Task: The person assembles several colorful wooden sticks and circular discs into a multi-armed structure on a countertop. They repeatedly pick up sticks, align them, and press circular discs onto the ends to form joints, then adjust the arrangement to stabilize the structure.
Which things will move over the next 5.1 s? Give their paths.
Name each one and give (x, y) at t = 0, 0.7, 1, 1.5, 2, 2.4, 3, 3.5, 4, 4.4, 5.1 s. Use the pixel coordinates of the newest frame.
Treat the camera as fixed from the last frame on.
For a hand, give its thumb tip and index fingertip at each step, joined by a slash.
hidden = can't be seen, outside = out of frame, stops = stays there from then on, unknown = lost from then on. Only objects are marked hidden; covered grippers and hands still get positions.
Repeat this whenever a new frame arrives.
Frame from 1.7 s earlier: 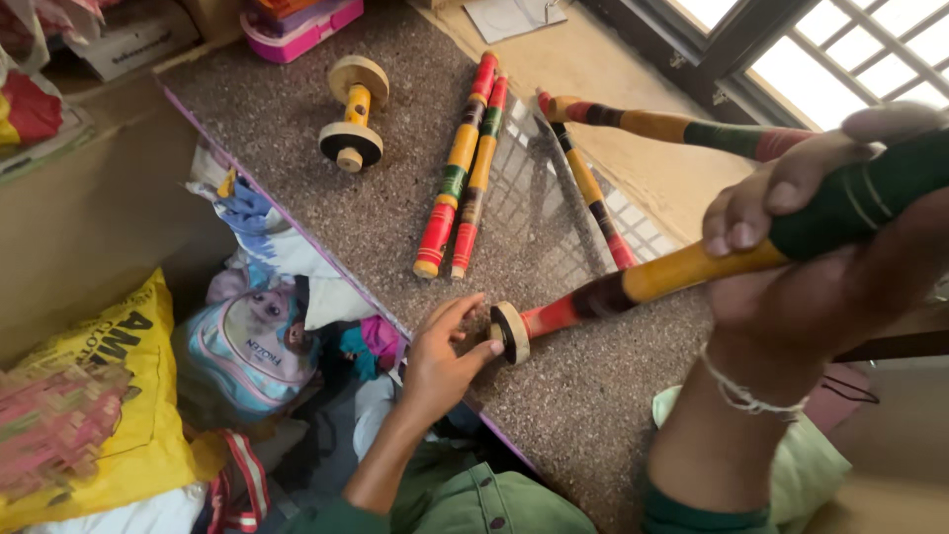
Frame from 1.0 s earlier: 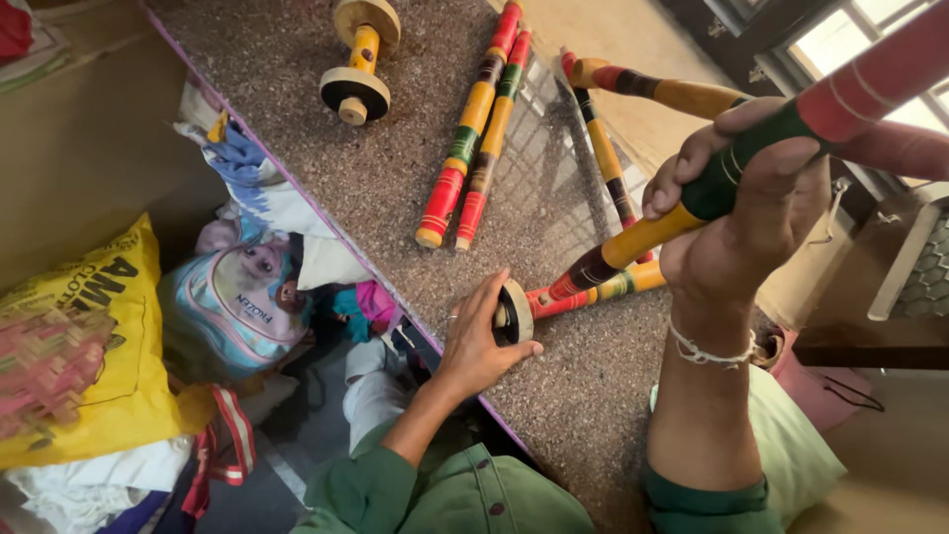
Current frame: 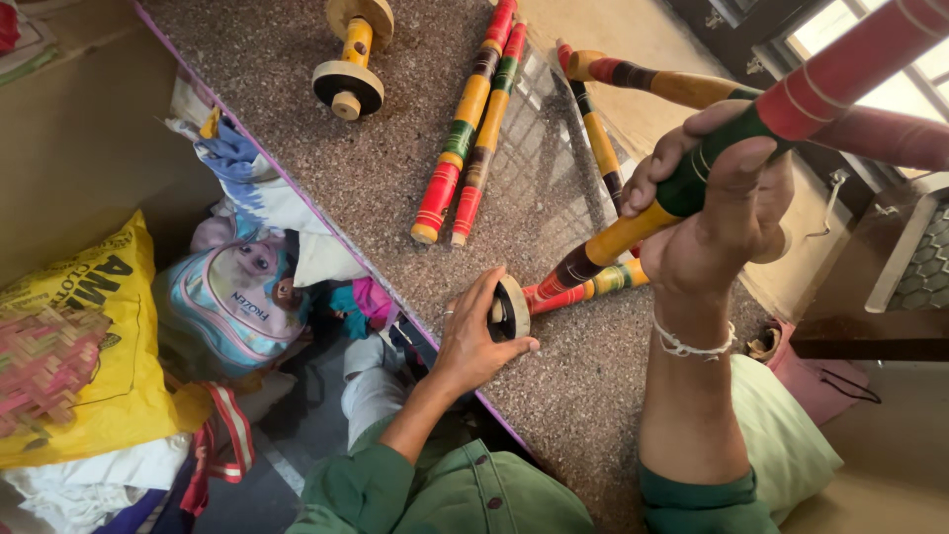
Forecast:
thin striped wooden stick: (645, 223) (641, 221) (632, 212) (629, 217) (628, 214) (637, 211) (628, 209) (613, 209) (595, 213) (588, 210) (588, 207)
long striped axle with two wheels: (632, 273) (627, 271) (619, 269) (614, 267) (655, 260) stops
L-shaped pair of striped sticks with knob joint: (690, 89) (690, 89) (690, 89) (690, 89) (690, 89) (690, 89) (706, 77) (717, 78) (743, 88) (736, 86) (730, 86)
left hand: (534, 348)/(497, 266) (527, 338)/(494, 260) (521, 330)/(494, 249) (521, 325)/(494, 247) (582, 280)/(565, 212) (581, 274)/(576, 229) (581, 276)/(579, 233) (569, 275)/(572, 227) (563, 274)/(568, 225) (563, 275)/(565, 223) (572, 271)/(564, 222)
right hand: (769, 154)/(698, 144) (759, 158)/(692, 140) (740, 151)/(683, 131) (719, 160)/(679, 136) (727, 163)/(684, 127) (814, 171)/(725, 116) (816, 137)/(891, 66) (843, 139)/(920, 83) (837, 154)/(938, 92) (825, 164)/(942, 111) (833, 172)/(874, 138)

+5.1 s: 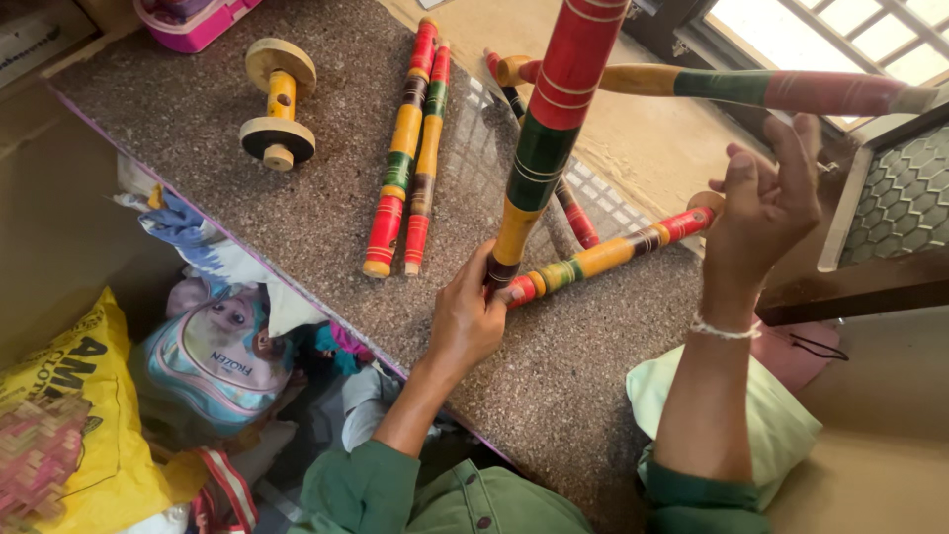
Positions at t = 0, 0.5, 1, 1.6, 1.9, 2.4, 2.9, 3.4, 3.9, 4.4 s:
thin striped wooden stick: (519, 220) (519, 218) (519, 215) (522, 221) (522, 147) (479, 130) (468, 155) (464, 159) stops
L-shaped pair of striped sticks with knob joint: (642, 80) (642, 80) (642, 80) (642, 80) (642, 80) (642, 80) (642, 80) (642, 80) (630, 85) (659, 91)
left hand: (514, 284)/(498, 238) (508, 284)/(499, 237) (516, 286)/(501, 242) (523, 288)/(506, 238) (512, 249)/(499, 206) (489, 227)/(463, 211) (490, 225)/(466, 218) (489, 224)/(466, 218) (491, 227)/(469, 222) (531, 190)/(502, 178)
right hand: (744, 152)/(773, 114) (643, 242)/(644, 228) (542, 302)/(546, 288) (515, 321)/(508, 296) (505, 319)/(503, 292) (503, 317)/(506, 285) (507, 315)/(510, 283) (542, 247)/(547, 238) (552, 191)/(571, 193) (559, 187)/(575, 194)

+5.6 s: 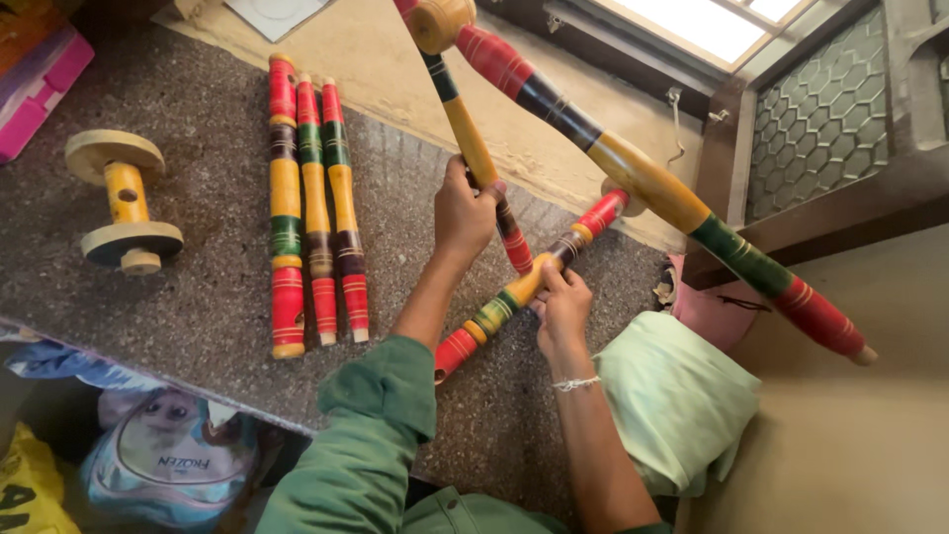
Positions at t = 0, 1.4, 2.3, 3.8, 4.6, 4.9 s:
thin striped wooden stick: (342, 197) (342, 197) (342, 197) (351, 203) outside outside
long striped axle with two wheels: (534, 279) (447, 375) (440, 388) (425, 380) stops
L-shaped pair of striped sticks with knob joint: (645, 181) outside outside outside outside outside
left hand: (501, 183)/(476, 162) (437, 364)/(429, 314) (457, 387)/(461, 346) (439, 361)/(444, 318) (445, 366)/(455, 315) (442, 373)/(449, 325)
right hand: (548, 264)/(540, 263) (459, 373)/(458, 361) (455, 389)/(456, 379) (333, 307)/(353, 306) outside outside

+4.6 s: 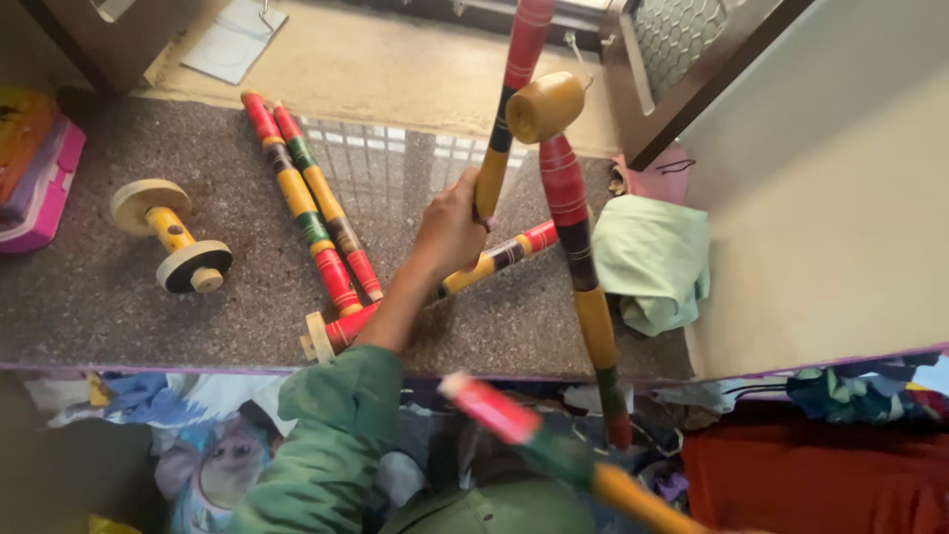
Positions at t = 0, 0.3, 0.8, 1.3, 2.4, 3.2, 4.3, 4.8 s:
thin striped wooden stick: (638, 500) outside outside outside hidden outside outside outside
right hand: (643, 478)/(637, 426) (809, 322)/(811, 238) (771, 59)/outside (742, 61)/outside (759, 23)/(756, 34) (715, 62)/outside (732, 97)/outside (738, 75)/outside

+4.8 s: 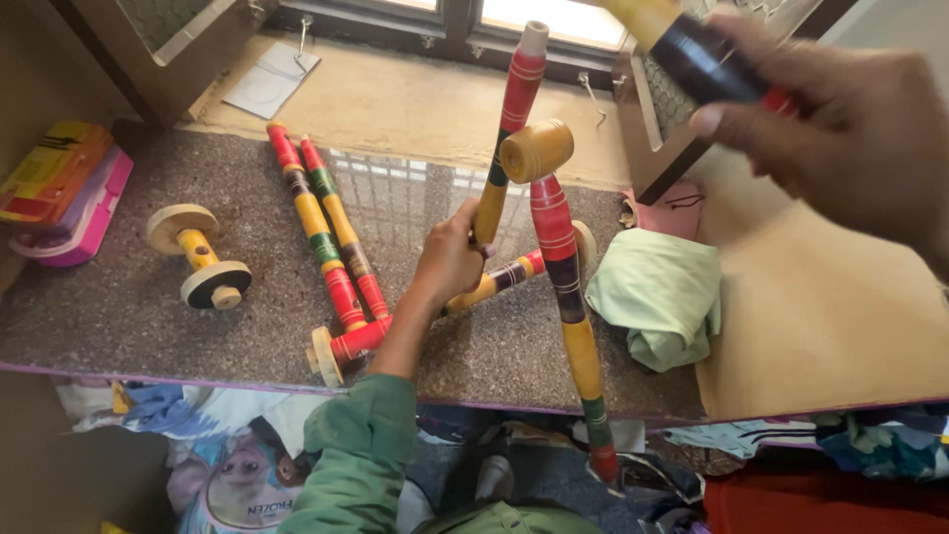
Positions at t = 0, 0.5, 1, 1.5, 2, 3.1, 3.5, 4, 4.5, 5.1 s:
thin striped wooden stick: (645, 18) (568, 138) (427, 101) (438, 133) (438, 143) (371, 202) stops
L-shaped pair of striped sticks with knob joint: (581, 359) (572, 349) (565, 346) (573, 323) (584, 304) (546, 188) (537, 162) (502, 141) (488, 127) (488, 115)
left hand: (488, 243)/(485, 208) (482, 235)/(482, 198) (481, 220)/(480, 189) (472, 207)/(470, 169) (465, 199)/(467, 157) (450, 190)/(445, 179) (465, 201)/(459, 195) (465, 212)/(454, 197) (471, 211)/(449, 188) (438, 212)/(415, 199)
right hand: (707, 125)/(714, 26) (598, 193)/(602, 150) (499, 165)/(500, 146) (490, 184)/(490, 177) (484, 197)/(482, 180) (608, 247)/(598, 204) (599, 192)/(593, 157) (552, 134)/(568, 128) (541, 114)/(560, 106) (548, 84)/(549, 78)

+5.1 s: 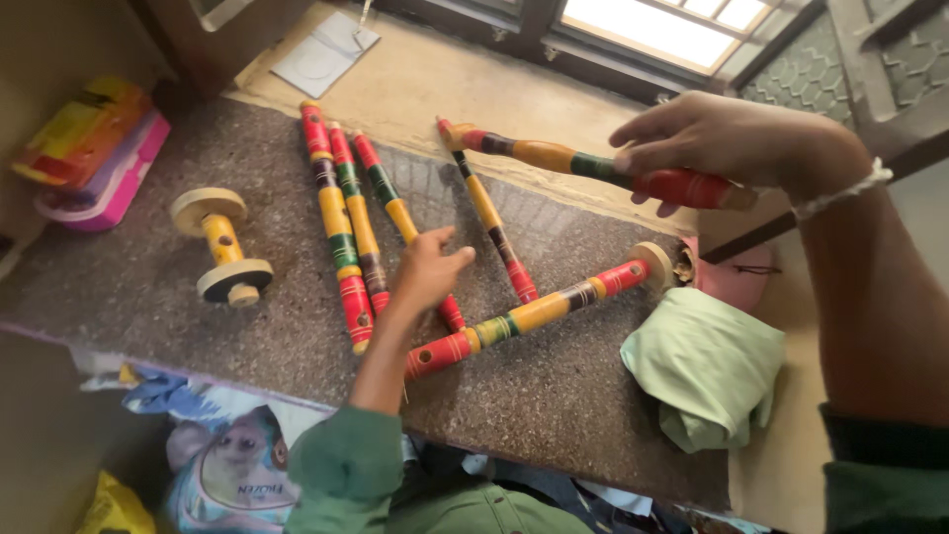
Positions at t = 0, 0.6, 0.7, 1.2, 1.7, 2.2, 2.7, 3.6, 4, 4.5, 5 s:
thin striped wooden stick: (402, 220) (402, 220) (402, 220) (380, 237) (380, 222) (413, 199) (426, 259) (392, 276) (386, 280) (385, 290) (412, 294)
long striped axle with two wheels: (540, 311) (540, 311) (540, 311) (540, 311) (540, 311) (522, 317) (521, 317) (516, 314) (516, 314) (517, 311) (523, 310)
left hand: (470, 252)/(448, 230) (336, 334)/(313, 324) (341, 338)/(316, 330) (326, 350)/(324, 351) (337, 370)/(336, 366) (367, 399)/(343, 371) (378, 432)/(339, 404) (379, 434)/(341, 410) (379, 433)/(342, 410) (386, 417)/(326, 395) (375, 392)/(338, 377)
right hand: (617, 159)/(620, 143) (676, 233)/(659, 231) (605, 276)/(594, 269) (404, 279)/(418, 264) (394, 261)/(406, 258) (380, 279)/(386, 242) (393, 351)/(394, 305) (373, 365)/(372, 325) (370, 368)/(369, 328) (370, 377)/(370, 334) (372, 354)/(388, 354)

